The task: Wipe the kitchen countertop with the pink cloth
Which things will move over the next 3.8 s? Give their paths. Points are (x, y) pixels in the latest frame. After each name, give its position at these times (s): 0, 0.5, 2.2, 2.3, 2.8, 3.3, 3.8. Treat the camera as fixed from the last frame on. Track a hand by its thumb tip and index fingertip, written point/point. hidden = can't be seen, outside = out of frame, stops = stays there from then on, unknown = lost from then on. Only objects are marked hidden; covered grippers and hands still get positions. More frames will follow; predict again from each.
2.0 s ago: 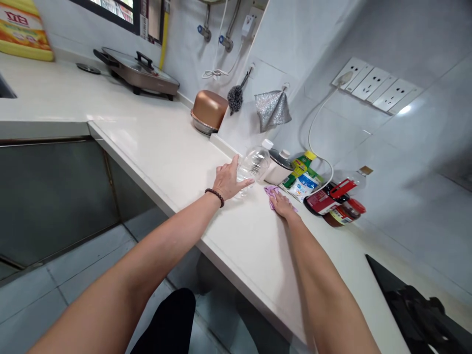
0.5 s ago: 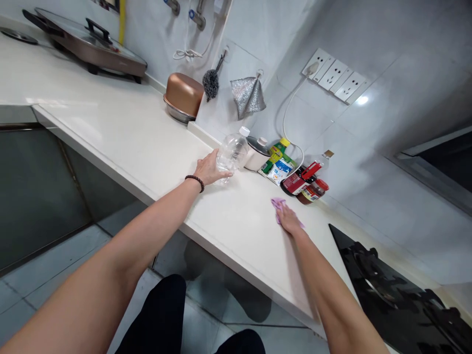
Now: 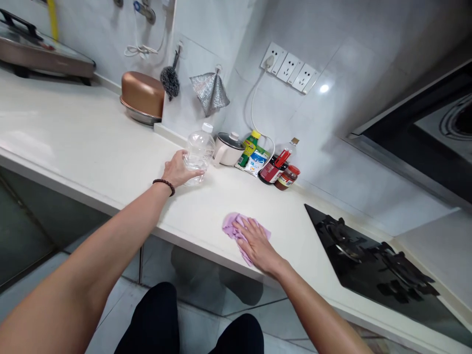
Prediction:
pink cloth: (242, 233) (322, 270) hidden hidden (286, 241) (292, 255) (306, 239)
clear plastic water bottle: (199, 152) (197, 152) (186, 130) (182, 128) (179, 136) (182, 145) (185, 153)
left hand: (203, 173)/(188, 154) (203, 172)/(188, 153) (191, 151)/(165, 131) (190, 151)/(163, 131) (185, 156)/(162, 140) unknown
right hand: (238, 241)/(233, 225) (321, 281)/(317, 263) unknown

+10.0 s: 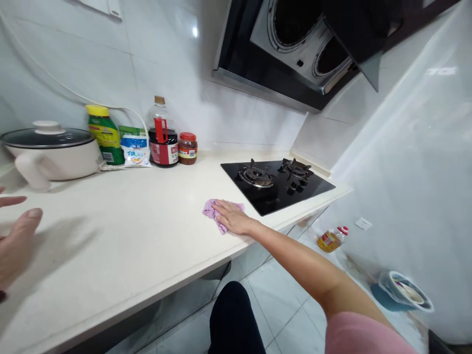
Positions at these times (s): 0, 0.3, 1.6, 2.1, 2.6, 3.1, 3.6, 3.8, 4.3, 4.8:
pink cloth: (220, 213) (225, 228) (198, 175) (200, 195) (215, 232) (196, 197) (185, 175) (184, 176) (184, 199) (193, 247)
right hand: (215, 217)/(212, 206) (224, 236)/(216, 220) (192, 174)/(194, 170) (195, 198)/(194, 190) (210, 239)/(204, 224) (191, 201)/(189, 192) (178, 174)/(179, 170) (178, 174)/(179, 170) (179, 202)/(179, 194) (189, 256)/(180, 241)

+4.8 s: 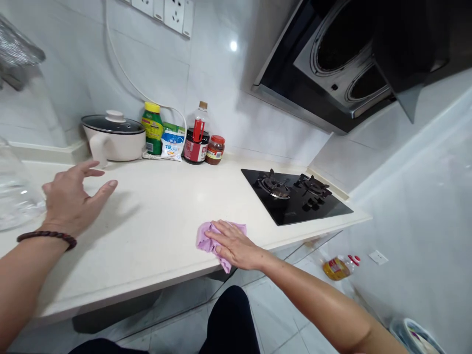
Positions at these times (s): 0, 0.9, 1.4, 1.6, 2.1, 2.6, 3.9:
pink cloth: (217, 241) (198, 179) (196, 179) (193, 193) (199, 249) (182, 200) (162, 202)
left hand: (113, 179)/(104, 162) (118, 182)/(116, 188) (121, 187)/(116, 200) (119, 188)/(116, 200) (121, 189)/(118, 201) (129, 190)/(126, 203) (116, 185)/(117, 194)
right hand: (214, 248)/(205, 233) (191, 179)/(192, 174) (191, 179)/(190, 174) (189, 195)/(187, 188) (197, 259)/(184, 242) (178, 203)/(174, 196) (156, 207)/(154, 199)

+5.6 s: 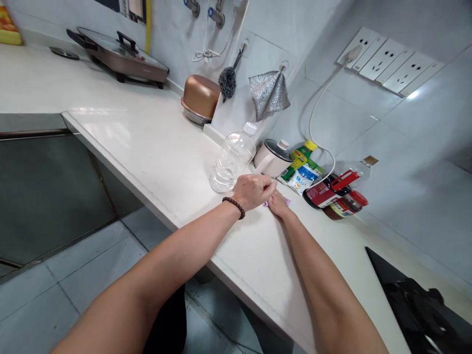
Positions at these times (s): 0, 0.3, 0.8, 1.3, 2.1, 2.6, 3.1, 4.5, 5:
pink cloth: (274, 203) (251, 223) (250, 275) (257, 212) (247, 228) (239, 241) (323, 317) (297, 238) (269, 205)
left hand: (274, 182)/(266, 193) (266, 178)/(261, 189) (266, 180)/(260, 190) (271, 181)/(264, 193) (273, 183)/(265, 193) (267, 181)/(258, 192) (265, 187)/(253, 195) (274, 192)/(264, 202) (267, 195)/(257, 202)
right hand: (264, 194)/(260, 187) (244, 223)/(238, 211) (248, 284)/(235, 259) (248, 207)/(242, 200) unknown

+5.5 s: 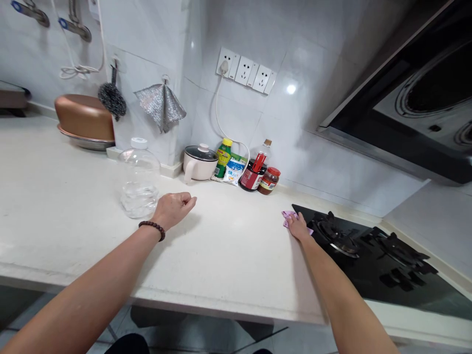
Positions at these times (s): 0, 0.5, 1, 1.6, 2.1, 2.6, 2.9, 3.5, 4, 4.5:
pink cloth: (293, 220) (287, 212) (258, 198) (250, 199) (235, 192) (200, 185) (229, 191) (288, 212) (302, 244) (319, 287)
left hand: (194, 199)/(183, 210) (199, 202)/(188, 212) (202, 203)/(192, 213) (196, 202)/(189, 213) (205, 204)/(198, 215) (200, 204)/(194, 215) (197, 204)/(189, 215) stops
right hand: (287, 217)/(286, 214) (283, 210)/(282, 210) (252, 197)/(253, 194) (248, 199)/(247, 194) (232, 193)/(232, 189) (196, 189)/(195, 184) (226, 193)/(225, 189) (284, 214)/(281, 210) (299, 250)/(294, 239) (319, 305)/(309, 282)

